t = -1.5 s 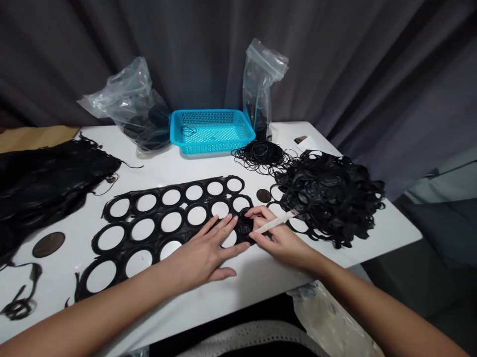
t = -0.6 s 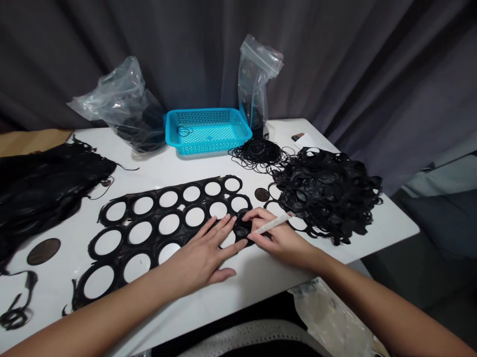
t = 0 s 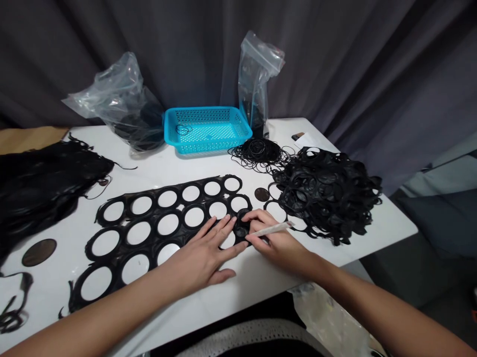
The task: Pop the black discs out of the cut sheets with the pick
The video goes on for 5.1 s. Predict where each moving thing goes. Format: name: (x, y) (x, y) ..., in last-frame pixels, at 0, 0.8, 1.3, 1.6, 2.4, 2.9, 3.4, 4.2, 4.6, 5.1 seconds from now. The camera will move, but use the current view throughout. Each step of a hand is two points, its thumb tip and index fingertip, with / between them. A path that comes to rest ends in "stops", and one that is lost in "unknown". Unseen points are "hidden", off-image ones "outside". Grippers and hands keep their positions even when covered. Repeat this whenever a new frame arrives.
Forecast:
white pick tool: (270, 229) (340, 188) (282, 238) (279, 241) (265, 202) (261, 212) (280, 166) (250, 190) (276, 146) (232, 188)
black rubber disc: (241, 228) (309, 190) hidden hidden hidden hidden hidden hidden hidden hidden
thin black rubber ring: hidden hidden hidden hidden (237, 205) (237, 206) (261, 165) hidden hidden hidden
thin black rubber ring: hidden hidden hidden hidden hidden hidden hidden (230, 186) (257, 149) hidden
left hand: (233, 272)/(249, 244) (234, 270)/(246, 241) (232, 268)/(247, 244) (232, 268)/(247, 244) (235, 256)/(239, 227) (234, 255)/(240, 227) (235, 254)/(240, 227) (231, 230)/(234, 207) (230, 229)/(234, 208) (209, 228)/(207, 205)
right hand: (251, 236)/(255, 243) (313, 183)/(318, 191) (256, 237)/(261, 245) (256, 242)/(259, 249) (247, 207)/(247, 211) (243, 214)/(241, 218) (265, 167)/(268, 172) (234, 195)/(233, 198) (262, 151)/(262, 155) (213, 195)/(216, 199)

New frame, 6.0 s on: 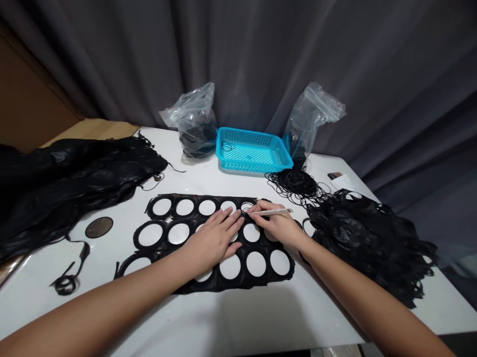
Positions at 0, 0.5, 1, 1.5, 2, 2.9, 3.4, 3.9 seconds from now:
white pick tool: (270, 212) (288, 191) (308, 189) (286, 228) (280, 237) (265, 266) (330, 215) (294, 281)
thin black rubber ring: (248, 208) (266, 192) (278, 192) hidden hidden hidden hidden hidden
thin black rubber ring: hidden hidden hidden (251, 232) (250, 232) (252, 230) (292, 213) hidden
left hand: (243, 243)/(245, 221) (239, 243)/(243, 218) (238, 241)/(238, 213) (240, 266)/(247, 243) (239, 271)/(249, 246) (238, 271)/(249, 246) (238, 271)/(249, 248) (238, 308)/(256, 279)
right hand: (252, 214)/(251, 217) (277, 191)/(274, 193) (294, 186)/(297, 193) (266, 228)/(269, 234) (257, 239)/(257, 242) (257, 246)/(247, 241) (301, 211)/(308, 220) (267, 276)/(266, 283)

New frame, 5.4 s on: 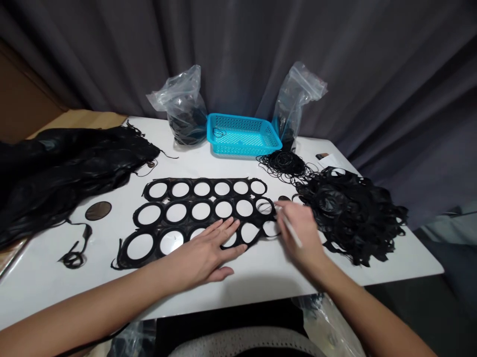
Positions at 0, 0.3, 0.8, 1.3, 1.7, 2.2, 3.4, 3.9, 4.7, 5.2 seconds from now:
white pick tool: (289, 227) (301, 202) (255, 246) (247, 278) (289, 186) (279, 195) (244, 212) (262, 170) (232, 205) (242, 161)
thin black rubber ring: hidden hidden (226, 240) (224, 242) (258, 187) (242, 194) hidden hidden hidden hidden
bunch of black rubber rings: hidden hidden hidden hidden hidden hidden (198, 218) (199, 218) (201, 201) (190, 197)
left hand: (231, 272)/(246, 249) (228, 274)/(245, 245) (213, 286)/(229, 255) (212, 286)/(229, 256) (210, 292)/(225, 257) (248, 214)/(250, 168) (209, 242)/(218, 223) (210, 242)/(216, 224) (213, 224)/(215, 202) (206, 220)/(202, 197)
right hand: (280, 219)/(274, 216) (277, 199)/(281, 207) (234, 249)/(240, 257) (241, 246)/(229, 247) (269, 182)/(274, 189) (251, 201)/(256, 209) (227, 216)/(232, 222) (249, 172)/(252, 176) (223, 201)/(219, 202) (227, 166)/(234, 173)

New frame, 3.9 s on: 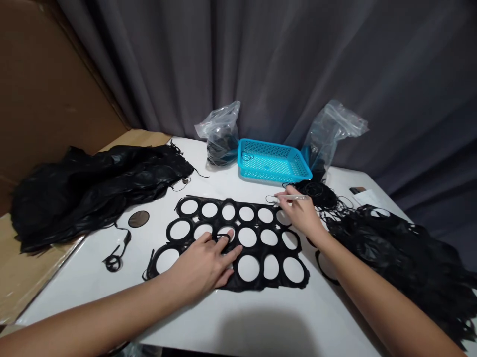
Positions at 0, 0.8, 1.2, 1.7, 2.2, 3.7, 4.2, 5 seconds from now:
white pick tool: (293, 197) (258, 230) (272, 186) (247, 212) (260, 185) (223, 190) (204, 209) (214, 195)
bunch of black rubber rings: (224, 237) (227, 220) (218, 214) (209, 223) (209, 222) (183, 224) (172, 225) (157, 229)
left hand: (232, 266)/(240, 247) (237, 246)/(240, 223) (230, 241)/(229, 216) (221, 247)/(222, 223) (221, 247)/(222, 225) (199, 247)/(196, 222) (191, 245)/(185, 222) (177, 247)/(174, 232)
right hand: (278, 197)/(282, 202) (250, 224)/(245, 225) (256, 189)/(263, 196) (230, 217)/(232, 221) (255, 188)/(253, 191) (213, 193)/(220, 198) (191, 217)/(189, 219) (200, 201)/(207, 205)

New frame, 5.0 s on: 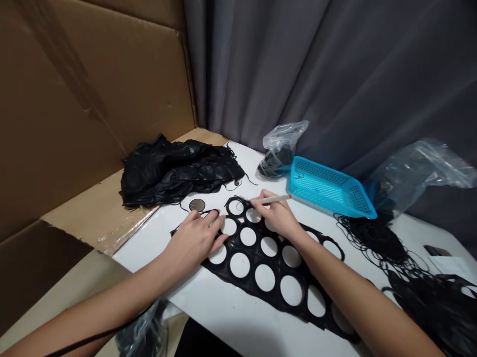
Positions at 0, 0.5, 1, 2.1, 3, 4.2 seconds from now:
white pick tool: (270, 199) (250, 229) (261, 202) (270, 252) (268, 261) (325, 225)
bunch of black rubber rings: (212, 213) (212, 235) (213, 234) (229, 243) (229, 243) (262, 216)
left hand: (227, 235)/(225, 222) (222, 255)/(223, 240) (221, 254)/(223, 241) (238, 264)/(244, 246) (238, 266)/(244, 247) (282, 234)/(280, 206)
right hand: (255, 200)/(261, 207) (234, 232)/(236, 237) (258, 203)/(253, 204) (254, 247)/(257, 253) (253, 251)/(252, 256) (298, 230)/(305, 233)

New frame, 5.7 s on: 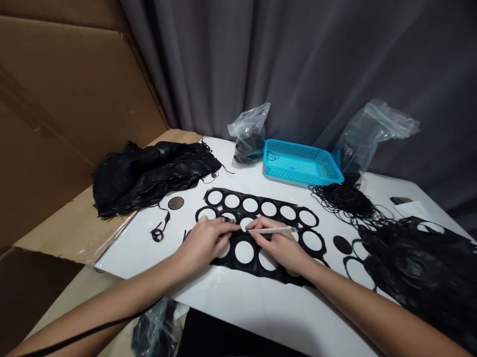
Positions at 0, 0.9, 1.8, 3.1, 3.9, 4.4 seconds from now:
white pick tool: (272, 230) (287, 201) (273, 257) (247, 254) (241, 296) (235, 222)
bunch of black rubber rings: (225, 221) (225, 239) (221, 261) (200, 268) (199, 268) (192, 271)
left hand: (229, 231)/(240, 226) (232, 252)/(240, 242) (228, 284)/(240, 267) (213, 284)/(219, 266) (211, 284)/(218, 268) (207, 286)/(210, 266)
right hand: (253, 231)/(257, 238) (267, 207)/(274, 212) (251, 260)/(256, 269) (228, 259)/(232, 266) (232, 263)/(221, 265) (219, 230)/(224, 235)

